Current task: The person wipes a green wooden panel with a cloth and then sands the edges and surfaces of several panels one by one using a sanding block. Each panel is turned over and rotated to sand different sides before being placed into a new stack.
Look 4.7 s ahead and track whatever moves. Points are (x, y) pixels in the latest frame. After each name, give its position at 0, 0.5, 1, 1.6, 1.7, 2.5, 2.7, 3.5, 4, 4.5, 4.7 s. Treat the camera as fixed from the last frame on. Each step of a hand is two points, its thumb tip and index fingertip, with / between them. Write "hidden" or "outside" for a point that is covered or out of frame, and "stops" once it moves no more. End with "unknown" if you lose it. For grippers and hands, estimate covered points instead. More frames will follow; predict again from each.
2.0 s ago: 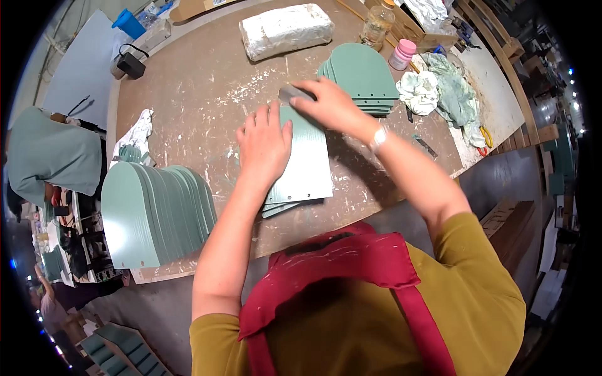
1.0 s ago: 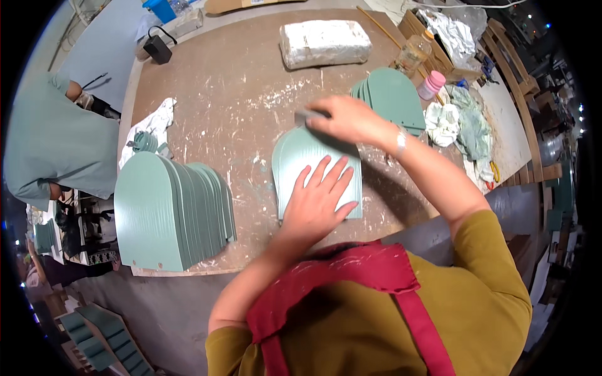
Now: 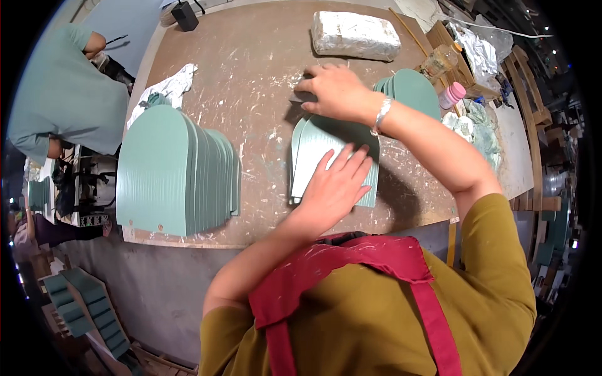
gray sanding block: (303, 97) (283, 190) (290, 146) (407, 124) (400, 140) (438, 188) (400, 197) (371, 187) (385, 197) (340, 92) (320, 107)
green arched wooden panel: (336, 162) (332, 155) (329, 162) (333, 160) (330, 159) (417, 93) stops
left hand: (366, 192)/(367, 161) (376, 208)/(372, 171) (371, 205)/(374, 169) (288, 185)/(270, 191) (279, 176)/(269, 188) (377, 87)/(359, 82) (341, 105)/(327, 93) (335, 107)/(323, 114) (335, 106)/(322, 107) (356, 206)/(360, 170) (360, 206)/(362, 170)
right hand: (301, 113)/(299, 99) (297, 190)/(284, 180) (301, 133)/(292, 119) (407, 121)/(405, 105) (404, 138)/(403, 119) (438, 189)/(442, 170) (395, 209)/(402, 175) (364, 190)/(368, 161) (380, 216)/(383, 186) (338, 103)/(339, 85) (323, 114)/(322, 97)

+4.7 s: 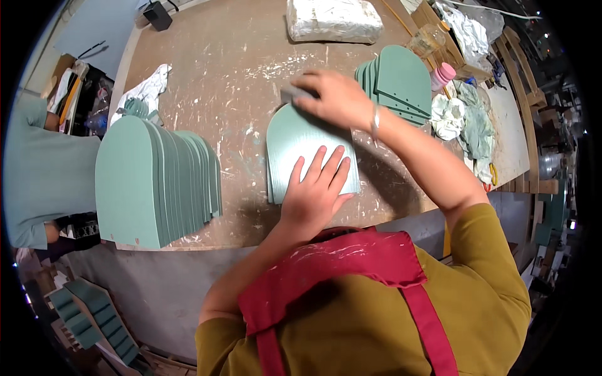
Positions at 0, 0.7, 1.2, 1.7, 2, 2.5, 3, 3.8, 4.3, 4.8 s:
gray sanding block: (297, 96) (263, 100) (256, 172) (262, 171) (268, 115) (330, 64) (419, 152) (409, 182) (344, 124) (350, 157)
green arched wooden panel: (311, 152) (318, 152) (314, 151) (308, 150) (311, 149) (309, 150) (301, 152) (399, 75) stops
left hand: (346, 197)/(345, 160) (355, 195)/(348, 161) (353, 194)/(348, 162) (353, 193)/(346, 161) (349, 193)/(346, 160) (336, 194)/(331, 160) (254, 139)/(248, 152) (335, 81)/(322, 64) (315, 97)/(302, 105) (314, 94)/(304, 101)
right hand: (300, 103)/(300, 85) (268, 113)/(261, 98) (271, 185)/(258, 177) (272, 173)/(262, 162) (276, 122)/(273, 107) (333, 72)/(332, 51) (425, 146)/(421, 131) (412, 183)/(413, 160) (345, 142)/(347, 114) (343, 166)/(345, 136)

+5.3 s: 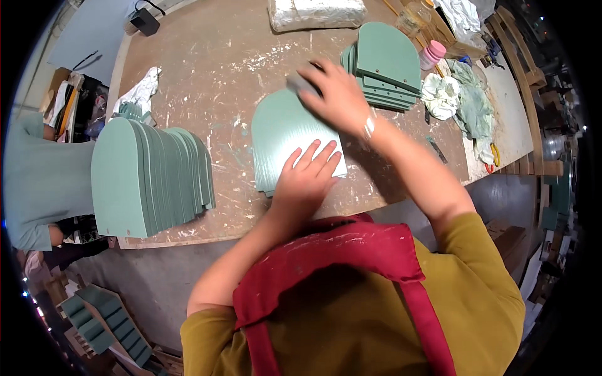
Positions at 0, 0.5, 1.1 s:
gray sanding block: (303, 86) (260, 110) (262, 184)
right hand: (307, 100)/(306, 74) (261, 107)/(259, 89) (258, 171)/(248, 162)

